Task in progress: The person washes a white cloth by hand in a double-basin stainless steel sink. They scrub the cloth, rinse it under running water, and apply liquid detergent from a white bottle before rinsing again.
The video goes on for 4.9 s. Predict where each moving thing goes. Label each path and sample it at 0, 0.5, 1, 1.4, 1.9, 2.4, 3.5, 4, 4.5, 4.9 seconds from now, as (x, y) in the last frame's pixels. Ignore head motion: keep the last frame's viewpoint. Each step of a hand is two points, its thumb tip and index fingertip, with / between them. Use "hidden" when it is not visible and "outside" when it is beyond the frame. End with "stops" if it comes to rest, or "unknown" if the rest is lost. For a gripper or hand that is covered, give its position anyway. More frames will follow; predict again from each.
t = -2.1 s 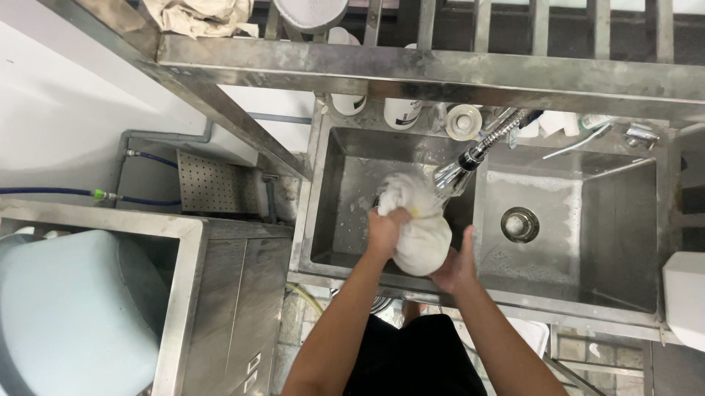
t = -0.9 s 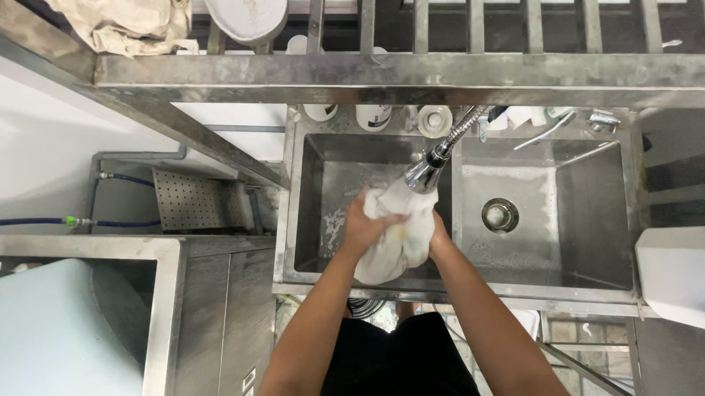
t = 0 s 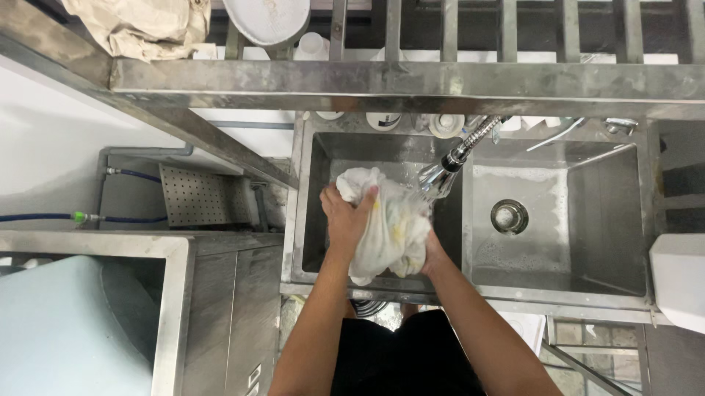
white cloth with yellow patch: (386, 228) (397, 231) (384, 213) (378, 213) (377, 206) (374, 212) (362, 226) (377, 226) (355, 199) (374, 224)
left hand: (377, 197)/(338, 189) (391, 222)/(378, 218) (363, 224)/(363, 219) (299, 238)/(298, 229) (305, 249)/(290, 222) (305, 252)/(290, 232) (299, 253)/(289, 241) stops
right hand: (421, 215)/(391, 218) (400, 225)/(407, 210) (387, 274)/(386, 248) (390, 253)/(388, 222) (372, 206)/(389, 173) (365, 208)/(391, 182) (355, 250)/(367, 224) (339, 237)/(343, 217) (366, 218)/(372, 205) (375, 255)/(389, 245)

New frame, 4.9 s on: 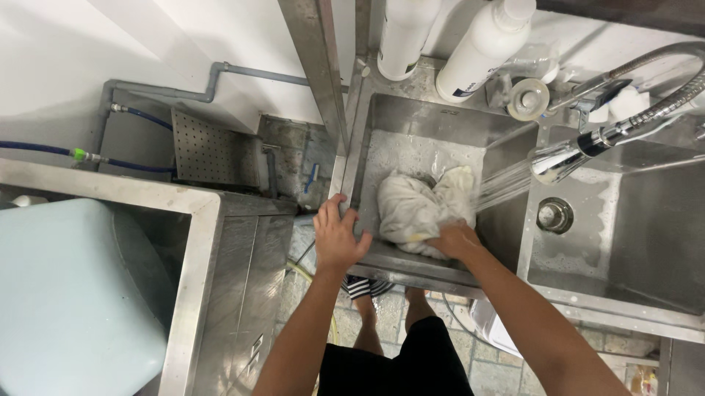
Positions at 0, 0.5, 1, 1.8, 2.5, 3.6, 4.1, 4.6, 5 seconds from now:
right hand: (425, 243)/(438, 233) (425, 230)/(436, 214) (435, 215)/(460, 194) (410, 239)/(407, 217) (396, 226)/(384, 180) (411, 234)/(422, 202) (425, 190)/(448, 151) (405, 225)/(422, 192) (406, 236)/(421, 203)

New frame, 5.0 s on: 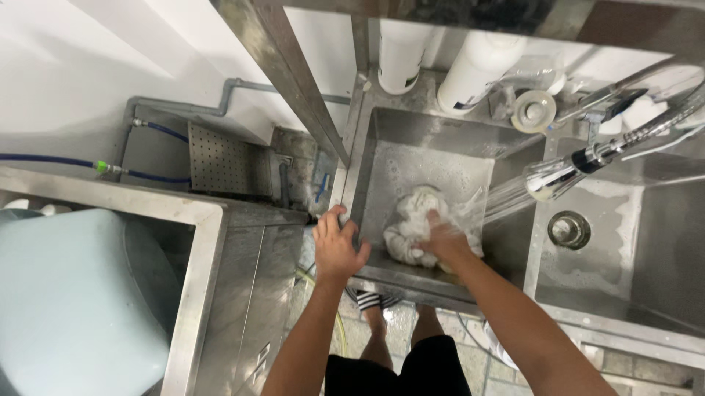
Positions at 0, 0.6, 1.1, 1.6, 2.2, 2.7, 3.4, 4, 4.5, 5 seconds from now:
white cloth with yellow patch: (430, 228) (424, 221) (424, 221) (418, 223) (436, 219) (436, 210) (429, 203) (437, 198) stops
chrome flexible faucet sprayer: (560, 174) (560, 174) (560, 174) (560, 174) (560, 174) (560, 174) (560, 174) (548, 157) (532, 187) (529, 190)
left hand: (365, 242)/(354, 231) (385, 234)/(384, 222) (493, 161)/(501, 171) (462, 232)/(433, 194) (453, 214)/(425, 180) (475, 205)/(467, 173) (422, 238)/(408, 226) (432, 229)/(423, 217) (426, 242)/(422, 231) (429, 245)/(423, 228)
right hand: (411, 245)/(427, 211) (505, 244)/(496, 236) (557, 279)/(547, 273) (596, 288)/(588, 279) (601, 345)/(597, 335) (557, 300)/(552, 286) (573, 329)/(570, 318) (547, 175)/(569, 152) (536, 201)/(552, 175) (560, 261)/(580, 235)

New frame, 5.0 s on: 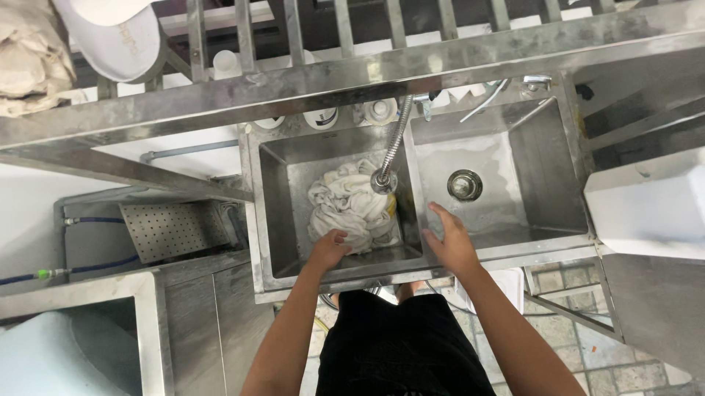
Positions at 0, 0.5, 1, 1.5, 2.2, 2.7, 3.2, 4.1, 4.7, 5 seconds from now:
chrome flexible faucet sprayer: (383, 181) (383, 181) (455, 185) (468, 198) (521, 174) (529, 139) (497, 146) (437, 197) (463, 207) (476, 192)
left hand: (349, 249)/(343, 235) (365, 205)/(363, 178) (467, 195)/(458, 177) (480, 208)/(474, 188) (541, 189)/(541, 166) (548, 149)/(549, 128) (509, 154)/(514, 136) (441, 209)/(446, 197) (474, 221)/(477, 207) (491, 207)/(493, 193)
right hand: (425, 231)/(430, 205) (455, 266)/(455, 250) (458, 270)/(457, 251) (450, 279)/(452, 256) (444, 282)/(450, 255) (448, 282)/(452, 256) (447, 285)/(451, 259) (443, 282)/(446, 256) (443, 227)/(444, 217) (456, 209)/(454, 206)

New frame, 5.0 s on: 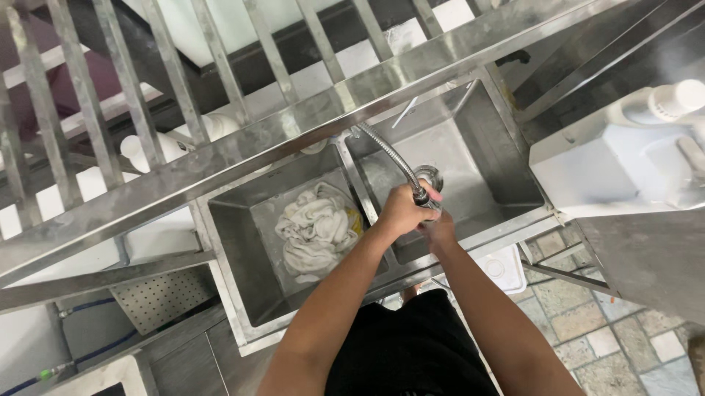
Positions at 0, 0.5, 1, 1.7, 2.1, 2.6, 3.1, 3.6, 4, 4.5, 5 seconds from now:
chrome flexible faucet sprayer: (424, 200) (425, 209) (397, 227) (455, 170) (464, 154) (460, 162) (442, 125) (390, 146) (383, 172) (398, 202) (442, 181)
left hand: (437, 215)/(438, 200) (389, 223)/(388, 220) (396, 246)/(399, 251) (354, 237)/(356, 231) (338, 240)/(338, 235) (345, 244)/(344, 238) (329, 261)/(328, 254) (314, 282)/(312, 274) (321, 279)/(319, 272) (332, 274)/(330, 266) (337, 276)/(335, 266)
right hand: (423, 211)/(421, 207) (427, 216)/(431, 201) (386, 243)/(394, 217) (448, 188)/(452, 161) (459, 169)/(459, 141) (462, 179)/(456, 151) (442, 133)/(440, 115) (388, 140)/(387, 138) (381, 169)/(380, 168) (391, 207)/(393, 200) (437, 197)/(432, 178)

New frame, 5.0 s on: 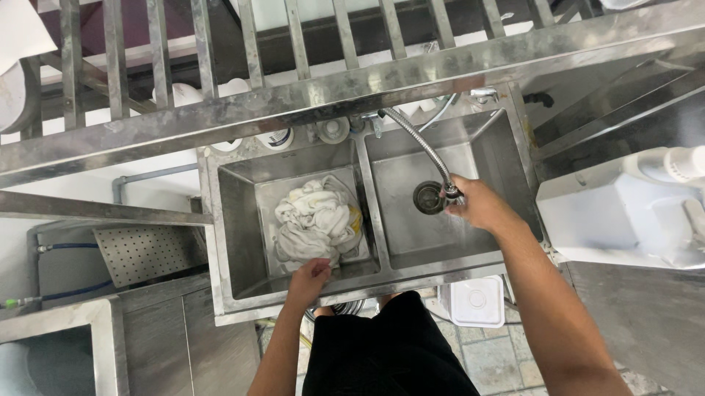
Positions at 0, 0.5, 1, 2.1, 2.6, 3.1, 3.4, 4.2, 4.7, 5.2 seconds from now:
chrome flexible faucet sprayer: (453, 197) (476, 153) (432, 154) (405, 210) (408, 202) (408, 202) (408, 202) (408, 202) (427, 193) (429, 196)
round translucent drain stopper: (332, 129) (332, 129) (332, 129) (332, 129) (332, 129) (337, 137) (339, 146) (416, 236) (429, 217) (428, 211)
left hand: (328, 271)/(328, 262) (329, 273)/(328, 264) (338, 278)/(329, 265) (346, 285)/(339, 266) (334, 202)/(337, 200) (326, 144)/(324, 146) (325, 153)/(329, 161) (390, 238)/(383, 230) (430, 207)/(428, 188) (425, 216)/(425, 186)
right hand: (444, 212)/(443, 193) (470, 157)/(465, 143) (423, 157)/(427, 149) (400, 228)/(401, 200) (408, 231)/(418, 193) (464, 262)/(465, 249) (453, 259)/(453, 249) (421, 237)/(416, 233) (434, 218)/(429, 216) (430, 215)/(428, 210)

